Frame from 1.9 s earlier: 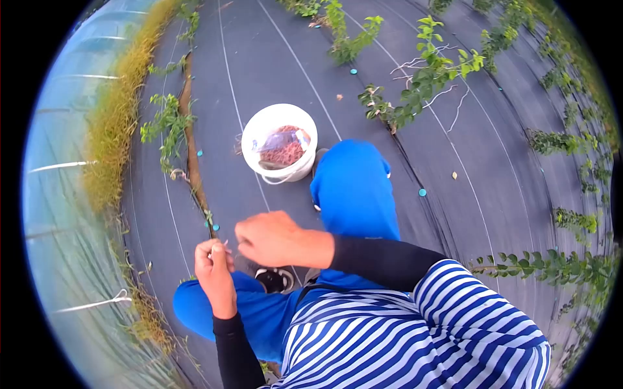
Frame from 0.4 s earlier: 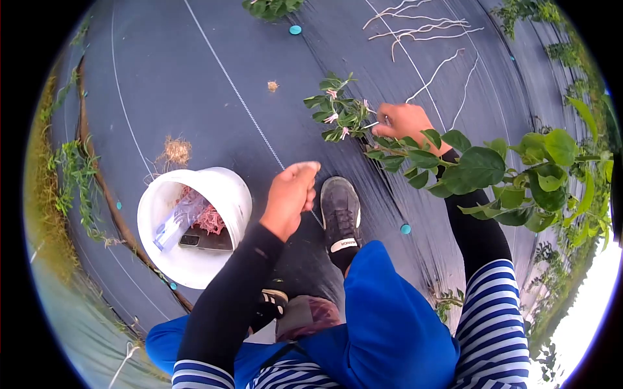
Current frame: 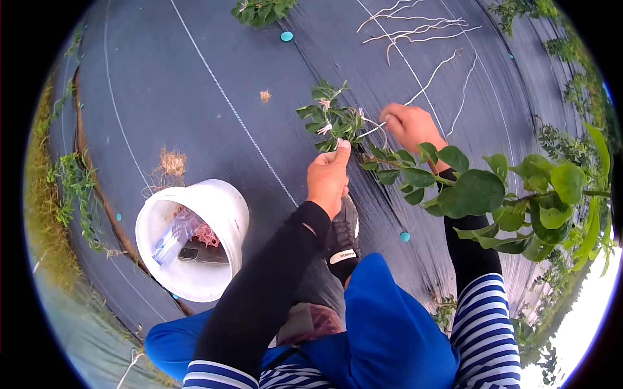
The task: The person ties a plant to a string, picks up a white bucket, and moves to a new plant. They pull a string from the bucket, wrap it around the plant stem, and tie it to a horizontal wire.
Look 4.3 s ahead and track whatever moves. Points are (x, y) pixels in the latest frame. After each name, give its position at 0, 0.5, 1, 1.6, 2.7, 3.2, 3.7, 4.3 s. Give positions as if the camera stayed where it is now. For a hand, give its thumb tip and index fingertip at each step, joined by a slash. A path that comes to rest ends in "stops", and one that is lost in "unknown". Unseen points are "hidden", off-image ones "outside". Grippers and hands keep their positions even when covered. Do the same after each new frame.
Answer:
small pink clip: (340, 142) (340, 141) (337, 155) (317, 175) hidden (300, 137) hidden hidden
small pink clip: (361, 114) (363, 110) (364, 102) hidden hidden (390, 116) hidden hidden
small pink clip: (324, 104) (324, 104) (324, 104) (324, 104) (324, 104) (324, 104) (325, 105) (315, 205)
left hand: (347, 142)/(346, 159) (342, 142)/(345, 155) (334, 161)/(337, 166) (317, 185)/(333, 162) (315, 131)/(313, 139) (295, 116)/(308, 117) (329, 113)/(318, 106) (306, 209)/(313, 207)
right hand: (387, 118)/(391, 122) (367, 100)/(368, 115) (362, 99)/(361, 112) (375, 135)/(379, 137) (379, 137)/(384, 133) (382, 94)/(369, 107) (368, 90)/(366, 101) (403, 183)/(395, 188)

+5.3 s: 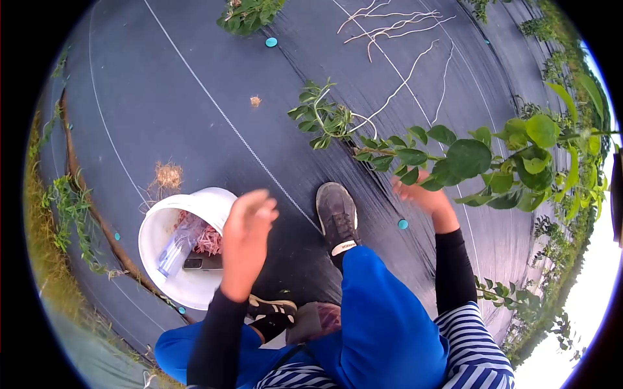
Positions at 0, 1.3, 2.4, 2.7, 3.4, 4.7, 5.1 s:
bent white wire: (358, 124) (360, 111) (365, 116) (364, 110) (344, 87) (375, 295) (364, 311)
left hand: (266, 209)/(265, 194) (326, 123)/(321, 126) (339, 119)/(334, 115) (343, 120)/(337, 118) (348, 124)/(342, 120) (163, 387)/(137, 377) (166, 386)/(143, 381)
right hand: (400, 189)/(396, 185) (332, 90)/(332, 91) (323, 102)/(315, 98) (328, 91)/(322, 93) (357, 70)/(353, 71) (389, 259)/(387, 240) (378, 251)/(378, 227)

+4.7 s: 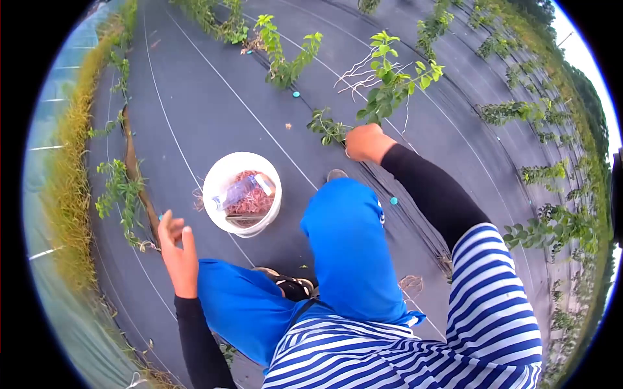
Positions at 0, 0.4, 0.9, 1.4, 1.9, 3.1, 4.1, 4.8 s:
bent white wire: (349, 151) (342, 143) (340, 147) (335, 147) (323, 153) (305, 163) (228, 162) (270, 151)
left hand: (185, 231)/(169, 213) (180, 253)/(162, 238) (193, 226)/(175, 210) (194, 224)/(175, 208) (190, 236)/(170, 220) (197, 242)/(181, 224) (176, 156)/(185, 146) (81, 132)/(114, 92)
right hand: (358, 150)/(358, 148) (346, 133)/(346, 129) (353, 144)/(354, 141) (344, 139)/(344, 137) (331, 141)/(333, 138) (336, 179)/(333, 179) (337, 211)/(329, 211) (389, 219)/(380, 217)

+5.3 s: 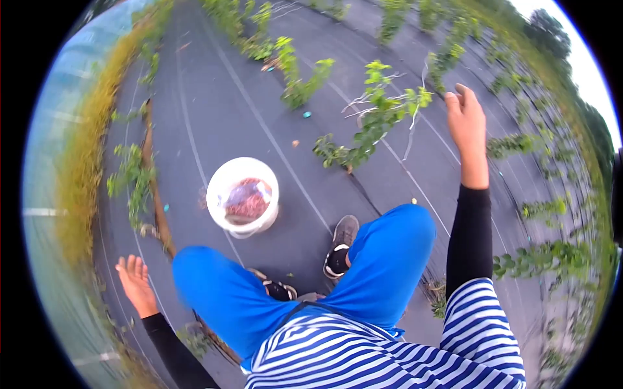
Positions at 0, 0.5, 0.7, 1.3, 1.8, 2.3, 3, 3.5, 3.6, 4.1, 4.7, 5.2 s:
bent white wire: hidden hidden hidden hidden (187, 326) (187, 326) (187, 326) (187, 326) (187, 326) (207, 352) (201, 355) (177, 305)
left hand: (119, 267)/(125, 258) (242, 359)/(239, 357) (246, 364)/(245, 362) (216, 345)/(216, 343) (191, 343)/(194, 343) (186, 342)/(193, 344) (199, 345)/(199, 345) (184, 347)/(185, 348) (183, 348)/(183, 349) (202, 358)/(202, 357) (187, 355)/(187, 360) (158, 293)/(155, 295)
right hand: (445, 94)/(455, 88) outside outside (274, 213)/(268, 206) (237, 196)/(233, 191) (240, 200)/(233, 192) (248, 203)/(238, 196) (254, 200)/(244, 194) (255, 200)/(246, 193) (260, 196)/(253, 192) stops

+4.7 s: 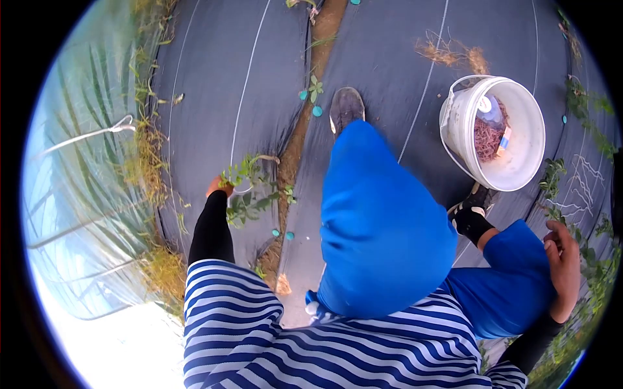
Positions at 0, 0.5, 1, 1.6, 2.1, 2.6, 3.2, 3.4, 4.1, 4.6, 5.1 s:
bent white wire: (246, 189) (271, 126) (279, 205) (260, 226) (226, 234) (260, 237) (232, 266) (199, 277) (240, 122) hidden hidden
left hand: (230, 181)/(224, 183) (255, 97)/(248, 96) (289, 243)/(280, 239) (260, 265)/(259, 264) (222, 255)/(226, 254) (255, 280)/(261, 280) (251, 317)/(256, 318) (235, 301)/(241, 298) (279, 176)/(290, 173) (456, 337)/(470, 315) (525, 316)/(521, 317)
right hand: (549, 241)/(552, 222) (551, 238)/(552, 217) (549, 257)/(553, 234) (545, 279)/(553, 260) (542, 275)/(549, 258) (540, 272)/(545, 253) (539, 276)/(543, 256) (539, 284)/(545, 265) (537, 297)/(545, 281) unknown

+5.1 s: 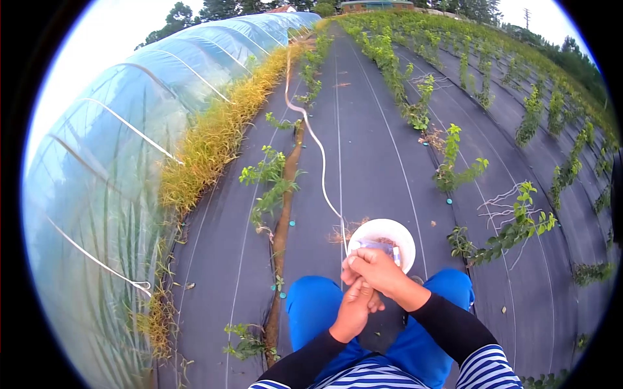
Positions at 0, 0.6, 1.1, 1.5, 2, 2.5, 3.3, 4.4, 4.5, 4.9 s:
bent white wire: (322, 151) (343, 290) (353, 309) (355, 308) (354, 309) (358, 311) (337, 236) (326, 219) (326, 216) (492, 163)
left hand: (367, 280)/(377, 286) (365, 342)/(367, 334) (381, 353)/(379, 337) (394, 327)/(400, 309) (396, 318)/(406, 302) (375, 322)/(383, 306) (333, 233)/(347, 234) (307, 198)/(318, 196) (306, 196)/(317, 192) (318, 185)/(328, 177)
right hand: (351, 259)/(345, 264) (376, 298)/(376, 298) (381, 312)/(381, 312) (383, 317)/(384, 318) (374, 328)/(374, 325) (390, 331)/(391, 329) (407, 314)/(399, 321) (391, 298)/(392, 291) (391, 292)/(392, 287) (470, 235)/(464, 238)

